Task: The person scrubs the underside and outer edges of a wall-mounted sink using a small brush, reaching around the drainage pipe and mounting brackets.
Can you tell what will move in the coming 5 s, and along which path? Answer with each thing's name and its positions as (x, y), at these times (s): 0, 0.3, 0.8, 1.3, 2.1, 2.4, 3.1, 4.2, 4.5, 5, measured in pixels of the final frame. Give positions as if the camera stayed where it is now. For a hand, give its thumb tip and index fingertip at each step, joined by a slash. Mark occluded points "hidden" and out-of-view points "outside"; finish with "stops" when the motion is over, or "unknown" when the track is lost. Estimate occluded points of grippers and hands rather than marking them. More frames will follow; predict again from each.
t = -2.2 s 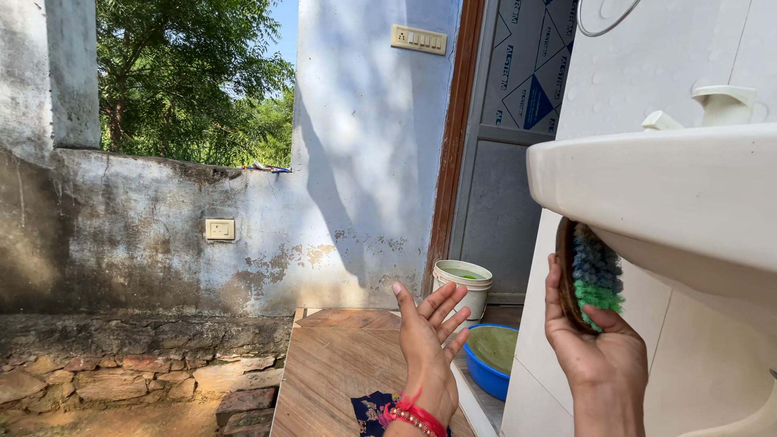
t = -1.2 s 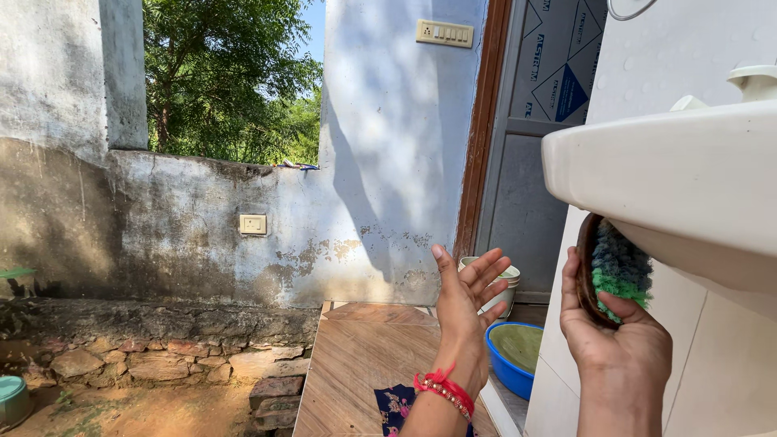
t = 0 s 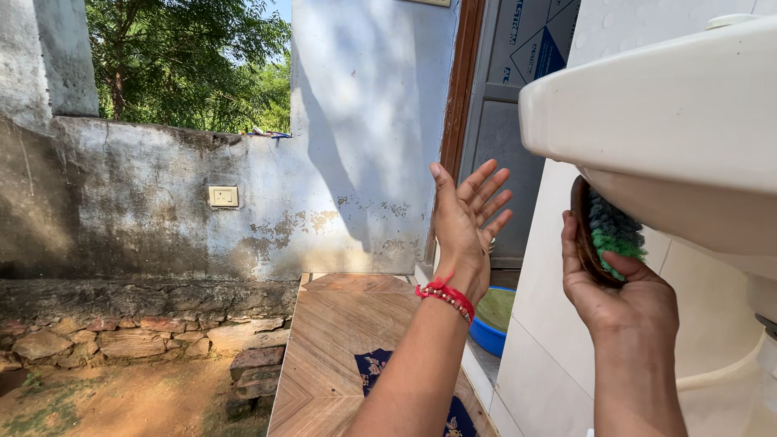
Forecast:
wooden scrub brush with blue and green bristles: (605, 232) (601, 234) (584, 228) (599, 230) (572, 222) (608, 233) (609, 235) (620, 242) (569, 222) (614, 241)
left hand: (435, 169)/(497, 166) (454, 175)/(512, 172) (438, 171)/(494, 150) (408, 178)/(463, 147) (407, 188)/(465, 158) (399, 191)/(452, 161) (394, 192)/(448, 163) (395, 196)/(454, 176) (392, 186)/(457, 176) (453, 194)/(506, 200)
right hand: (609, 257)/(591, 222) (601, 261)/(592, 223) (578, 257)/(577, 220) (591, 252)/(596, 215) (560, 253)/(566, 216) (596, 258)/(598, 223) (594, 259)/(596, 225) (607, 265)/(608, 227) (558, 257)/(559, 221) (598, 270)/(607, 241)

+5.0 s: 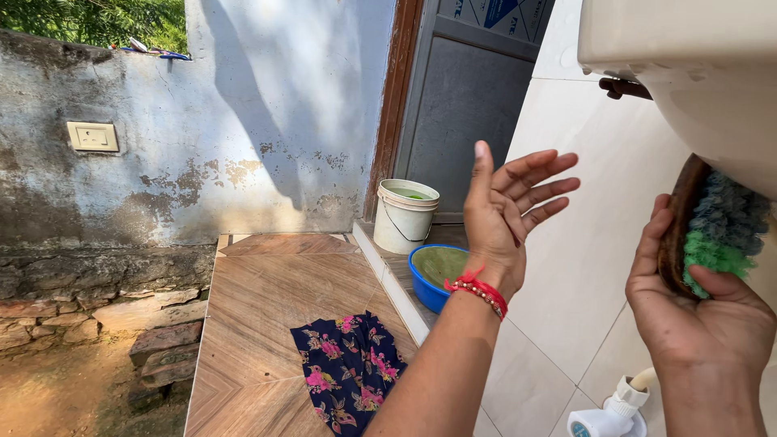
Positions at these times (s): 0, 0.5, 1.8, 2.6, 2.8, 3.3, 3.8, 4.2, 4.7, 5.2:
wooden scrub brush with blue and green bristles: (711, 222) (673, 215) (657, 196) (658, 180) (715, 208) (646, 179) (653, 164) (642, 112) (673, 108) (731, 149)
left hand: (477, 145)/(555, 156) (671, 218)/(670, 180) (628, 177)/(639, 156) (621, 162)/(654, 156) (684, 172)/(710, 164) (621, 154)/(628, 132) (662, 159)/(630, 126) (634, 149)/(641, 102) (678, 144)/(621, 101) outside/(655, 86)
right hand: (702, 268)/(679, 218) (669, 271)/(651, 218) (771, 270)/(746, 256) outside/(758, 260) outside/(762, 262) (767, 272)/(754, 264) (737, 215)/(697, 190) (666, 175)/(652, 146) (680, 170)/(636, 127) outside/(646, 96)

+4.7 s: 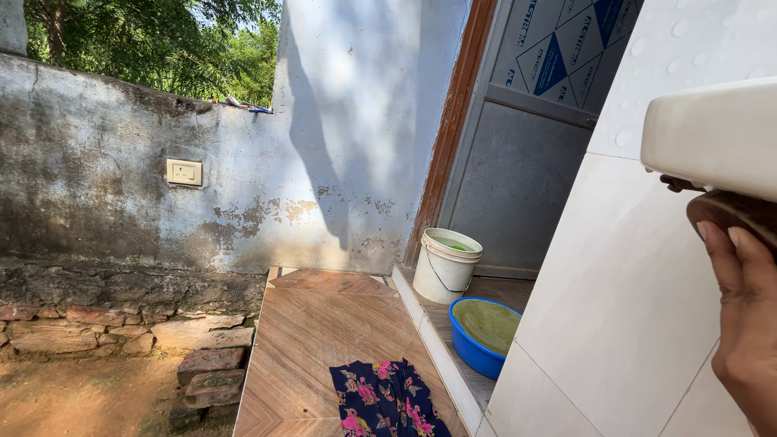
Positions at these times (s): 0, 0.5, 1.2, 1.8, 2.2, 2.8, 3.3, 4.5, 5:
wooden scrub brush with blue and green bristles: (747, 225) outside outside outside outside outside outside hidden hidden
left hand: (753, 256)/(697, 210) outside/(730, 208) outside unknown
right hand: (754, 270)/(710, 227) outside/(721, 210) outside outside outside outside outside outside unknown

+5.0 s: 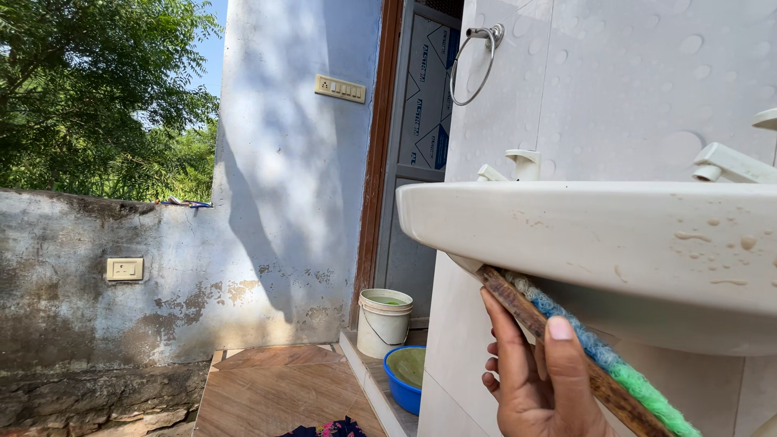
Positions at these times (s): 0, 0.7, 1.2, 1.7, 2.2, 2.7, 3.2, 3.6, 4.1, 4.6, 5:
wooden scrub brush with blue and green bristles: (585, 350) (490, 303) (463, 295) (448, 304) (479, 326) (471, 312) (465, 299) (474, 308) (473, 295) (465, 288) (460, 283)
left hand: (545, 303)/(481, 274) (453, 274)/(443, 247) (421, 260)/(425, 240) (413, 263)/(431, 260) (433, 278)/(453, 261) (422, 264)/(445, 261) (415, 255)/(438, 254) (420, 268)/(452, 255) (416, 264)/(458, 252) (412, 261)/(446, 249) (406, 255)/(442, 240)
right hand: (557, 317)/(495, 303) (513, 295)/(477, 271) (492, 300)/(468, 292) (486, 282)/(454, 270) (495, 287)/(467, 283) (502, 294)/(480, 287) (502, 294)/(476, 281) (530, 299)/(499, 281) (536, 292)/(505, 279) (519, 293)/(488, 274) (509, 292)/(474, 273)

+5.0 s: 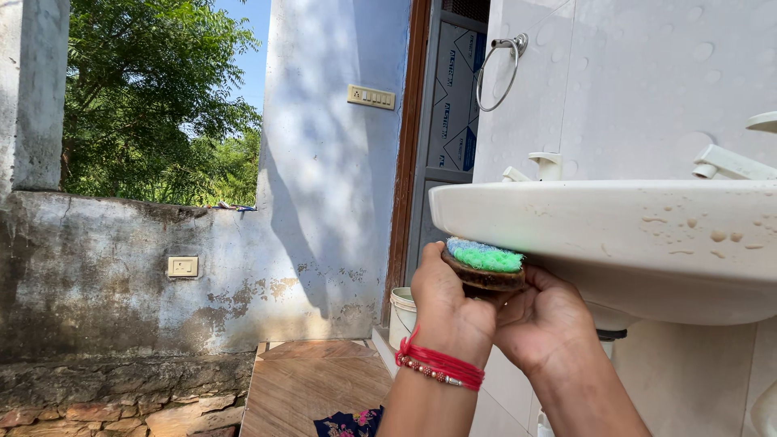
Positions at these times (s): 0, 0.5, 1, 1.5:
wooden scrub brush with blue and green bristles: (483, 262) (475, 263) (453, 251) (446, 257)
left hand: (439, 240)/(468, 228) (429, 241)/(459, 237) (421, 233)/(446, 232) (411, 234)/(436, 232)
right hand: (524, 270)/(496, 255) (517, 266)/(494, 255) (487, 254)/(463, 240) (484, 264)/(464, 252)

